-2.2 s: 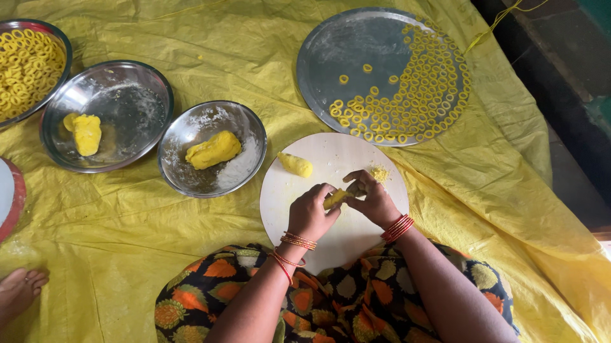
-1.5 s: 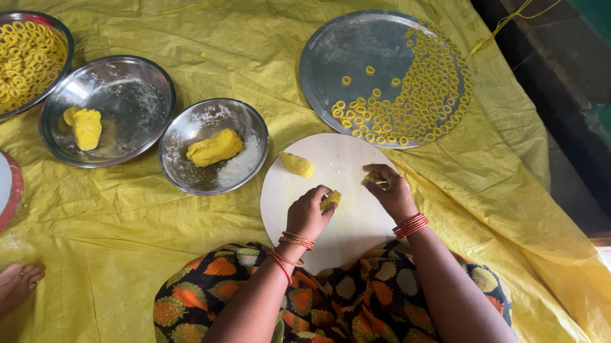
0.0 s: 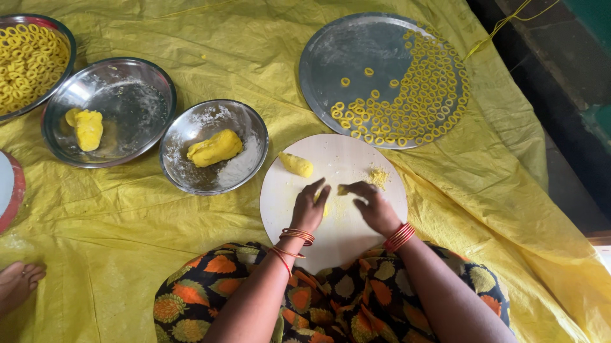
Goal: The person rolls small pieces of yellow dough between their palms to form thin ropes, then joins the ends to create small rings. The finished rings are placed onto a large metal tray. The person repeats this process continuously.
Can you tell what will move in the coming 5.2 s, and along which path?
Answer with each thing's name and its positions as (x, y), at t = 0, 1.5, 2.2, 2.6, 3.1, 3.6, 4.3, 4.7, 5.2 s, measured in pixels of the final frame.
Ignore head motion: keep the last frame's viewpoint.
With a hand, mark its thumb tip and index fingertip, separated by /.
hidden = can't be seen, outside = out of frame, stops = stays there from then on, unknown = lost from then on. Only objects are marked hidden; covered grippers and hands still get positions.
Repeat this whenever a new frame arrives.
thin yellow dough rope: (343, 191) (322, 207) (305, 203) hidden hidden hidden hidden hidden hidden
left hand: (327, 188)/(322, 177) (303, 182)/(321, 166) (283, 169)/(294, 151) (305, 178)/(325, 158) (275, 174)/(310, 158) (287, 179)/(315, 159) (281, 177)/(306, 155) (308, 190)/(333, 170) (311, 194)/(334, 174)
right hand: (349, 200)/(342, 189) (314, 235)/(330, 184) (311, 250)/(313, 207) (321, 243)/(328, 189) (310, 259)/(319, 201) (323, 259)/(320, 202) (310, 262)/(320, 208) (336, 211)/(356, 168) (337, 207)/(358, 165)

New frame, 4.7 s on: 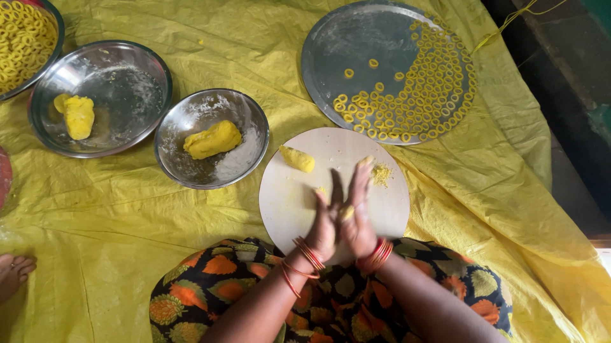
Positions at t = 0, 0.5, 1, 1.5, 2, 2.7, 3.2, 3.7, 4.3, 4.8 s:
thin yellow dough rope: hidden hidden (316, 220) (309, 226) (313, 216) (319, 201) (328, 204) (307, 213) (299, 217) (305, 215)
left hand: (310, 189)/(334, 168) (314, 194)/(336, 172) (281, 180)/(307, 156) (283, 174)/(299, 154) (301, 180)/(314, 167) (283, 178)/(325, 156) (291, 184)/(329, 162) (273, 177)/(305, 151) (268, 173)/(302, 148) (278, 178)/(310, 155)
right hand: (340, 213)/(360, 167) (340, 208)/(362, 165) (308, 254)/(329, 194) (308, 275)/(319, 209) (316, 258)/(328, 197) (317, 237)/(337, 180) (318, 231)/(341, 174) (306, 266)/(318, 201) (303, 283)/(310, 214) (306, 266)/(318, 200)

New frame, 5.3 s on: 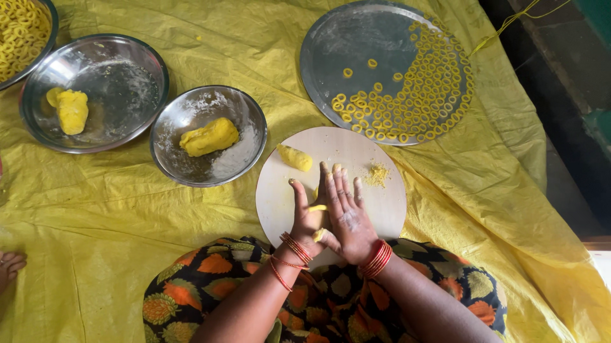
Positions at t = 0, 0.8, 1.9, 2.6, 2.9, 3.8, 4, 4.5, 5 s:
thin yellow dough rope: (318, 208) (305, 219) (338, 234) (349, 219) (350, 192) (332, 209) (323, 218) (325, 218) (334, 212)
left hand: (289, 181)/(327, 161) (278, 177)/(319, 155) (312, 171)/(322, 162) (346, 221)/(343, 220) (347, 200)/(349, 197) (295, 178)/(335, 165) (289, 175)/(333, 158) (291, 174)/(342, 160) (297, 175)/(353, 167)
right hand: (310, 239)/(331, 177) (308, 263)/(320, 196) (390, 187)/(378, 158) (377, 174)/(372, 165) (361, 191)/(359, 181) (333, 216)/(335, 194) (316, 233)/(329, 188) (318, 244)/(329, 189) (344, 240)/(351, 178)

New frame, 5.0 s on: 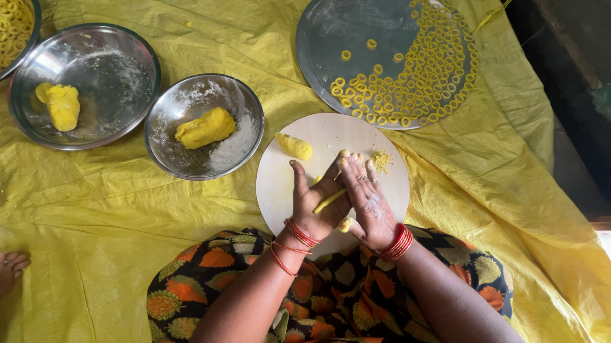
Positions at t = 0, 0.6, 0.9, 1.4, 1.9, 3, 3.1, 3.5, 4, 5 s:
thin yellow dough rope: (329, 200) (314, 210) (317, 206) (317, 201) (322, 202) (357, 171) (356, 170) (348, 170) (356, 188) (352, 191)
left hand: (291, 162)/(349, 152) (283, 161)/(330, 144) (289, 166)/(335, 150) (289, 165)/(336, 147) (277, 159)/(329, 138) (336, 177)/(336, 160) (333, 172)/(331, 159) (328, 170)/(328, 158) (343, 181)/(346, 170) (343, 183)/(349, 184)
right hand: (341, 228)/(347, 163) (312, 254)/(319, 185) (312, 246)/(319, 179) (314, 240)/(322, 172) (342, 203)/(340, 175) (380, 171)/(376, 165) (377, 173)/(373, 168) (372, 176)/(368, 172) (370, 179)/(371, 167) (361, 190)/(360, 178)

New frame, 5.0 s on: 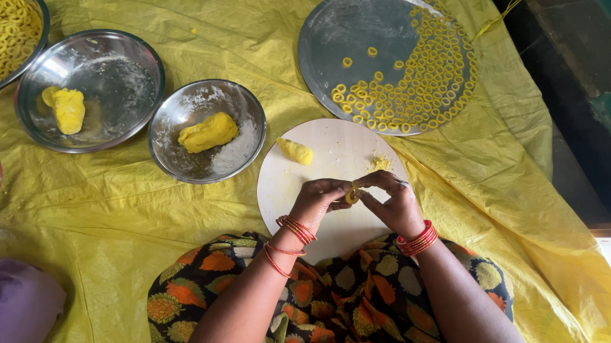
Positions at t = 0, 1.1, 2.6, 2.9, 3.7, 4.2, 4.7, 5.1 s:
thin yellow dough rope: (352, 195) (350, 201) (351, 197) (350, 199) (336, 208) (334, 172) hidden hidden
left hand: (344, 188)/(350, 189) (345, 192)/(350, 189) (343, 190)/(346, 194) (343, 195)/(346, 195) (339, 201)/(335, 199) (333, 163)/(326, 157) (331, 106)/(310, 100) (320, 208)/(301, 194)
right hand: (361, 195)/(360, 182) (359, 202)/(358, 189) (359, 196)/(356, 186) (358, 198)/(354, 188) (378, 174)/(367, 169) (413, 163)/(400, 156) (423, 161)/(410, 153) (419, 160)/(408, 152)

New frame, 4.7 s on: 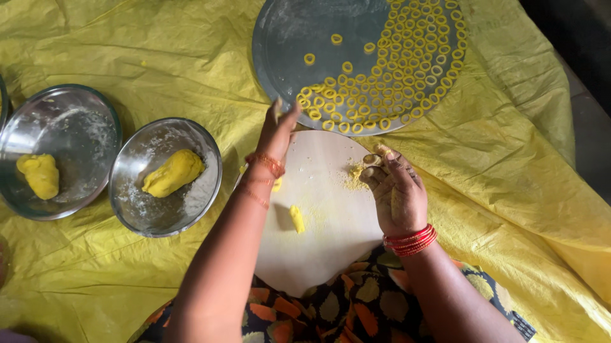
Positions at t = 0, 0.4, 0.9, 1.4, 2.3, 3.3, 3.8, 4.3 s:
small yellow dough chunk: (297, 219) (301, 215) (298, 215) (290, 227) (286, 202) (273, 209) (267, 212) (267, 212)
tiny yellow dough piece: hidden hidden hidden hidden (343, 169) (337, 186) (334, 195) hidden
left hand: (294, 108)/(281, 101) (313, 211)/(293, 198) (307, 210)/(297, 189) (315, 218)/(304, 198) (300, 194)/(298, 184) (267, 179)/(281, 160) (310, 198)/(332, 179) (244, 194)/(260, 161)
right hand: (393, 158)/(379, 149) (391, 154)/(379, 147) (317, 202)/(313, 183) (317, 209)/(314, 192) (344, 179)/(343, 165) (294, 234)/(293, 208) (335, 186)/(339, 154) (273, 277)/(279, 219)

